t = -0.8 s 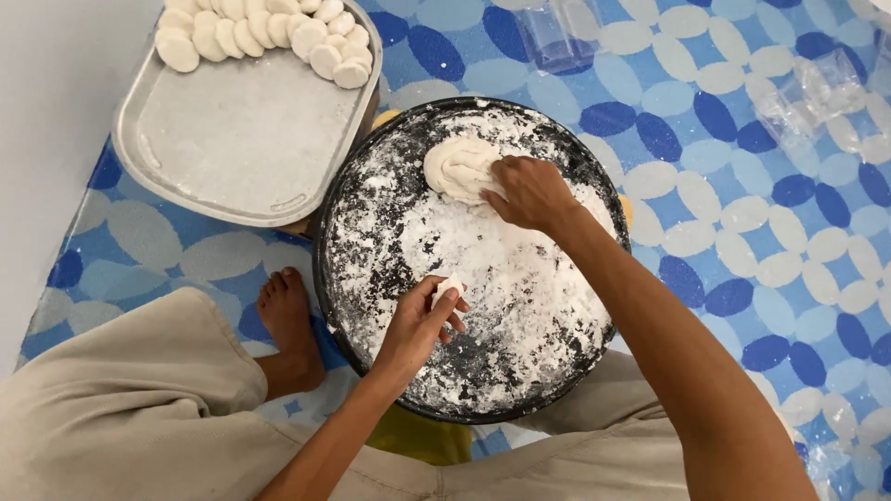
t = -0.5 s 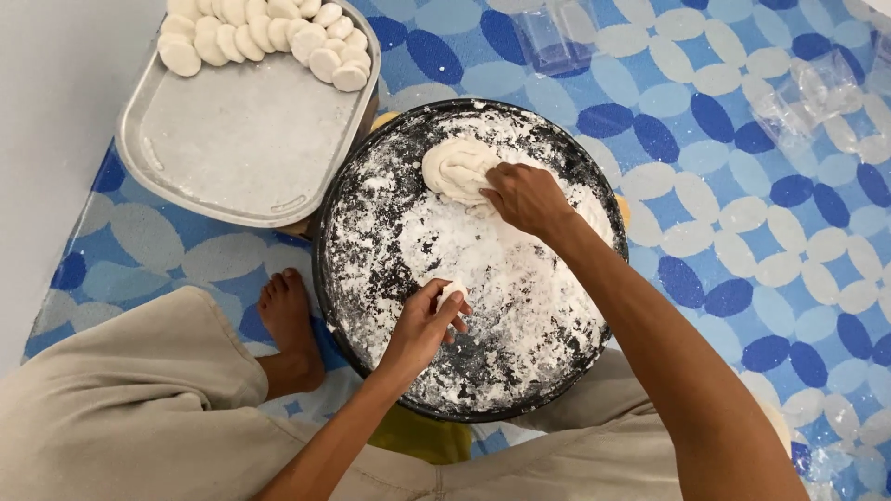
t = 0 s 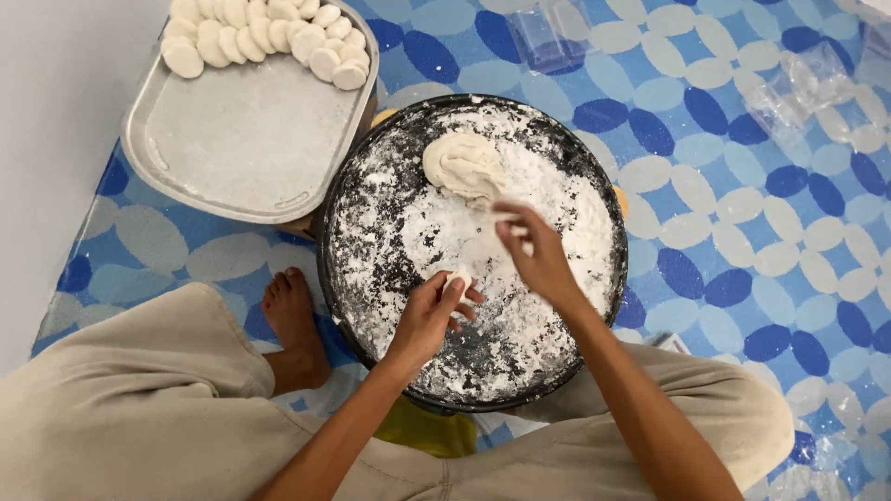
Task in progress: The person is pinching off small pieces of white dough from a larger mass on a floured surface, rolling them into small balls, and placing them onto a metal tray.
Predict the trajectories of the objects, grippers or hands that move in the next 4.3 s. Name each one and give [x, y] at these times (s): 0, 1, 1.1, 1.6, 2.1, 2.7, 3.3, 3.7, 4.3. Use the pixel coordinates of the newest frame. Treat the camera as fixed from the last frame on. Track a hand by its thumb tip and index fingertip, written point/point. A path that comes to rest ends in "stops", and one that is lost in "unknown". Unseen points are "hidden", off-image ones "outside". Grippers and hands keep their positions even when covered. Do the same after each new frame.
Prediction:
small white dough piece: [458, 284] [476, 288] [470, 287] [480, 289] [494, 296] [486, 299] [512, 308] [502, 301] [513, 310]
left hand: [460, 283]/[474, 287] [479, 289]/[497, 295] [475, 287]/[494, 297] [499, 308]/[498, 308] [476, 279]/[482, 343] [493, 320]/[498, 329] [499, 306]/[509, 317] [506, 325]/[505, 301] [512, 321]/[515, 315]
right hand: [495, 220]/[494, 204] [482, 313]/[468, 232] [478, 326]/[457, 235] [457, 301]/[466, 265] [474, 327]/[464, 262] [465, 303]/[462, 287] [487, 306]/[489, 235] [461, 303]/[463, 253] [472, 300]/[469, 268]

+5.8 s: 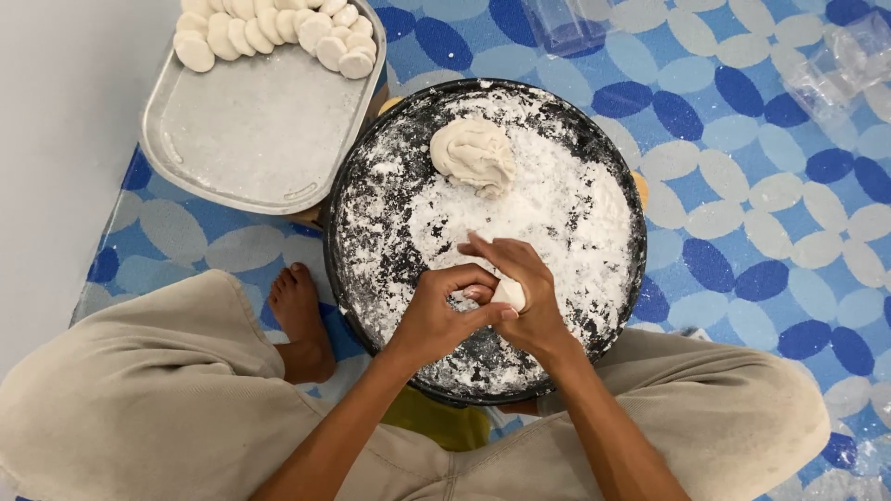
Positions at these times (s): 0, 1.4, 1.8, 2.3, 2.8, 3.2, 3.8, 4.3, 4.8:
small white dough piece: [508, 294] [507, 296] [512, 299] [513, 292] [500, 300] [498, 287] [504, 284] [499, 290] [487, 288]
left hand: [511, 311]/[501, 307] [512, 319]/[506, 293] [503, 288]/[516, 288] [526, 315]/[513, 307] [499, 317]/[501, 306] [506, 303]/[504, 287] [517, 305]/[505, 284] [506, 312]/[512, 296] [502, 309]/[494, 286]
right hand: [458, 288]/[467, 237] [461, 291]/[477, 230] [478, 278]/[464, 240] [511, 310]/[470, 229] [478, 304]/[461, 247] [458, 284]/[482, 212] [466, 265]/[473, 224] [456, 287]/[462, 246] [473, 285]/[479, 213]

